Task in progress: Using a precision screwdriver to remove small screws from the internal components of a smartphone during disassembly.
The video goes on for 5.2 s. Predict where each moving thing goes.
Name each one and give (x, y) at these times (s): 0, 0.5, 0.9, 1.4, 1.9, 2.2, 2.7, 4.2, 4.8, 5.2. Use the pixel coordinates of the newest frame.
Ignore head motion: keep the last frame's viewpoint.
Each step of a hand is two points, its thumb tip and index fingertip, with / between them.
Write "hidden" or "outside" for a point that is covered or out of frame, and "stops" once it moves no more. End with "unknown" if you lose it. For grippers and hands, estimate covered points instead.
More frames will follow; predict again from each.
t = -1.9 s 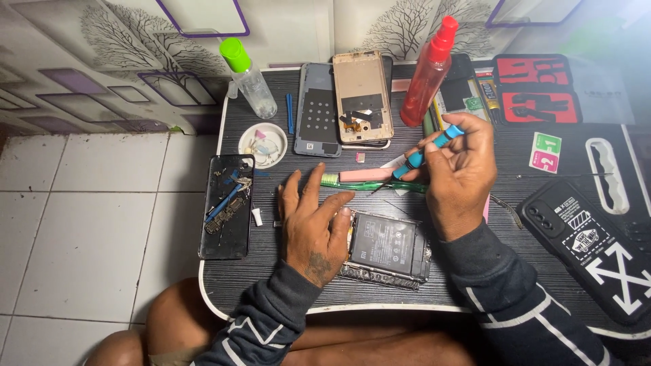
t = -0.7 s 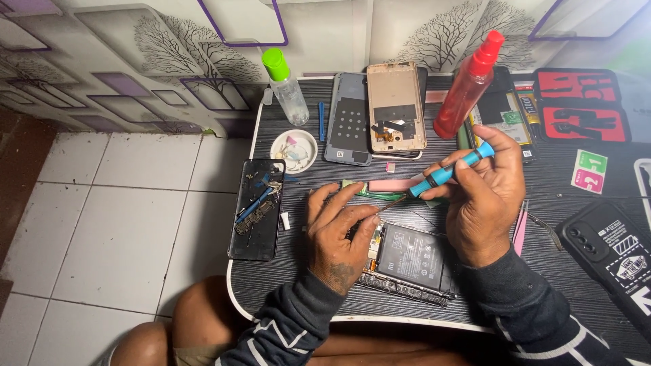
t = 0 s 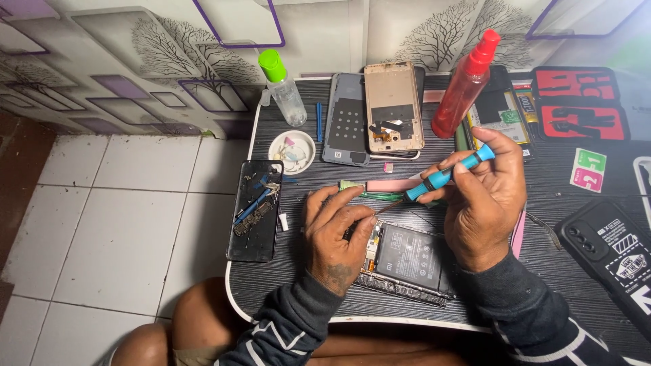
blue precision screwdriver: (441, 178) (440, 179) (429, 195) (428, 196) (436, 193) (449, 189) (436, 190) (381, 222) (378, 225) (363, 232)
opened smartphone with exposed board and battery: (395, 253) (394, 254) (393, 253) (395, 254) (394, 253) (396, 251) (386, 253) (376, 255) stops
left hand: (372, 215)/(371, 213) (371, 215)/(370, 215) (368, 215)/(367, 218) (369, 216)/(368, 221) (372, 217)/(371, 217) (352, 219)/(355, 204) (333, 257)/(328, 234) (348, 266)/(349, 219) stops
right hand: (459, 166)/(478, 134) (459, 169)/(475, 136) (434, 189)/(462, 159) (428, 191)/(458, 158) (439, 186)/(473, 150) (457, 183)/(497, 145) (444, 183)/(477, 143) (381, 223)/(392, 186) (380, 224)/(388, 190) (376, 235)/(365, 206)

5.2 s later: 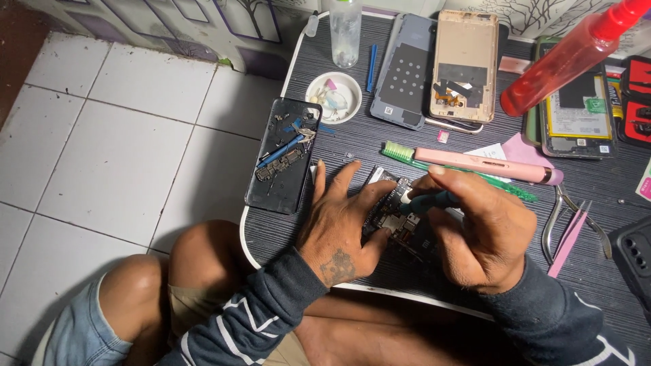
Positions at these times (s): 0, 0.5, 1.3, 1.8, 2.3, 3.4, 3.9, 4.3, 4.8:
blue precision screwdriver: (425, 201) (415, 202) (407, 196) (405, 197) (410, 202) (410, 193) hidden hidden hidden
opened smartphone with exposed board and battery: (413, 228) (409, 228) (402, 226) (399, 226) (394, 224) (403, 227) (404, 232) (401, 231) (391, 225)
left hand: (386, 232)/(393, 188) (391, 227)/(391, 184) (387, 228)/(388, 183) (389, 230)/(388, 179) (389, 226)/(389, 176) (397, 223)/(388, 171) (390, 224)/(382, 178) (391, 226)/(384, 167) (389, 228)/(388, 165)
right hand: (438, 207)/(436, 172) (430, 210)/(422, 167) (412, 202)/(403, 161) (413, 204)/(397, 169) (410, 205)/(417, 168) (413, 198)/(403, 175) (420, 213)/(393, 176) (408, 208)/(391, 169) (400, 206)/(390, 186)

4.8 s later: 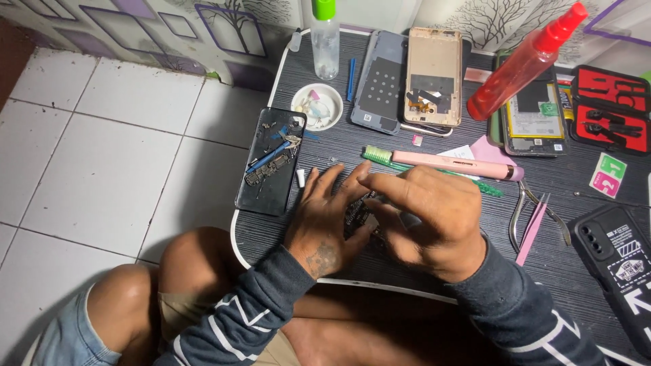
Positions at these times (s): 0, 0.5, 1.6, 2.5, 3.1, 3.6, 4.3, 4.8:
blue precision screwdriver: hidden (380, 190) hidden (417, 150) (384, 146) (407, 146) (407, 157) (430, 146)
opened smartphone with exposed board and battery: (372, 222) (386, 224) (382, 225) (406, 225) stops
tiny square metal phone part: hidden hidden hidden (320, 190) (319, 188) (317, 187) (341, 187) hidden
left hand: (371, 225)/(368, 167) (374, 223)/(363, 165) (372, 225)/(361, 159) (310, 196)/(285, 154) (298, 188)/(272, 147) (321, 191)/(307, 154) (341, 191)/(341, 181) (327, 187)/(335, 179)
right hand: (376, 201)/(367, 183) (391, 201)/(375, 165) (391, 198)/(375, 177) (419, 140)/(450, 91) (386, 145)/(395, 92) (412, 141)/(437, 85) (418, 152)/(428, 101) (445, 140)/(464, 85)

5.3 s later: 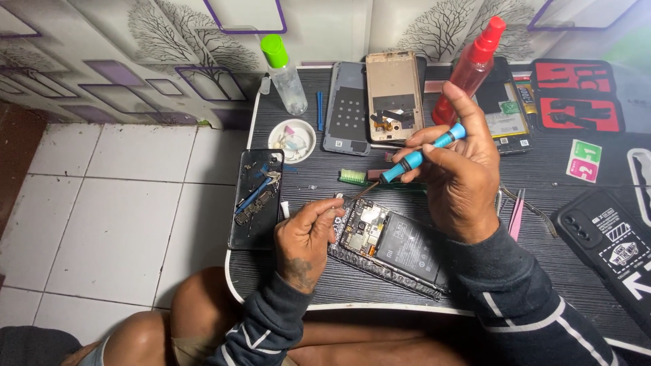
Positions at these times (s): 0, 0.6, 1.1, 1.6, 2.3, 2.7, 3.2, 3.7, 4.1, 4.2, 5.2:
blue precision screwdriver: (415, 160) (406, 169) (406, 169) (402, 172) (392, 174) (400, 170) (401, 171) (402, 170) (396, 173) (394, 173) (401, 171)
left hand: (333, 211)/(339, 201) (346, 216)/(346, 213) (345, 215)/(346, 214) (346, 216)/(346, 214) (347, 219)/(350, 221) (348, 218)/(350, 215) (349, 217)/(351, 216) (350, 218)/(349, 218) (349, 220)/(350, 225) (350, 219)/(350, 224) (352, 220)/(351, 218)
right hand: (424, 149)/(445, 87) (410, 158)/(435, 95) (411, 159)/(434, 97) (393, 166)/(430, 111) (384, 178)/(405, 119) (393, 173)/(431, 104) (394, 173)/(429, 104) (395, 172)/(433, 102) (388, 174)/(412, 114) (388, 174)/(412, 116) (394, 170)/(425, 105)

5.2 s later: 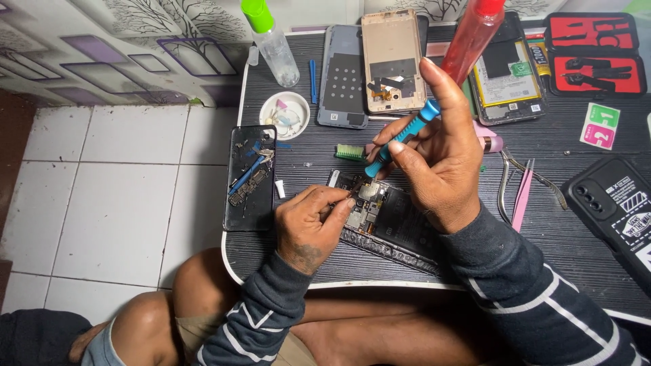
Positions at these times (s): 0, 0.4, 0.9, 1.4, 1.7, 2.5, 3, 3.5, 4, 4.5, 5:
blue precision screwdriver: (399, 142) (407, 137) (454, 128) (474, 132) (468, 136) (451, 149) (414, 180) (403, 189) (402, 189) (399, 194) (375, 209)
left hand: (349, 197)/(347, 196) (351, 200)/(347, 190) (354, 208)/(353, 201) (336, 202)/(345, 182) (323, 201)/(343, 187) (347, 225)/(357, 176) (356, 228)/(357, 220) stops
right hand: (392, 142)/(426, 66) (399, 136)/(443, 56) (453, 122)/(514, 41) (478, 128)/(541, 49) (473, 129)/(532, 53) (458, 141)/(502, 68) (410, 183)/(432, 116) (401, 191)/(417, 134) (398, 190)/(411, 135) (394, 202)/(409, 149) (395, 229)/(378, 203)

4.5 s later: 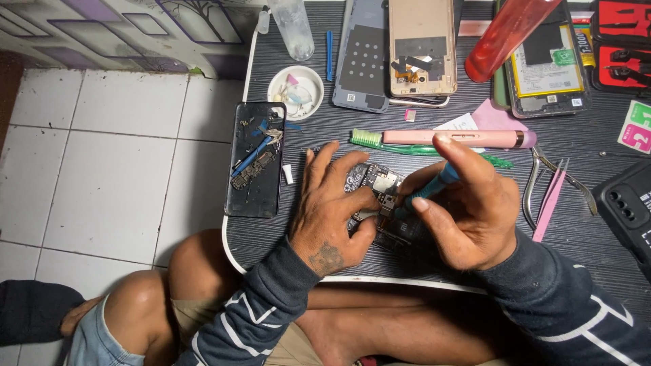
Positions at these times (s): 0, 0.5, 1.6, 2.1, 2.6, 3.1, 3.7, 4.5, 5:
blue precision screwdriver: (425, 190) (399, 206) (395, 227) (403, 227) hidden hidden hidden (407, 228) (400, 236)
right hand: (418, 198)/(443, 140) (420, 228)/(405, 200) (413, 230)/(393, 218) (409, 226)/(408, 209) (418, 237)/(391, 215) (406, 245)/(389, 226) (409, 254)/(382, 227) (410, 226)/(401, 191) (411, 239)/(389, 197)

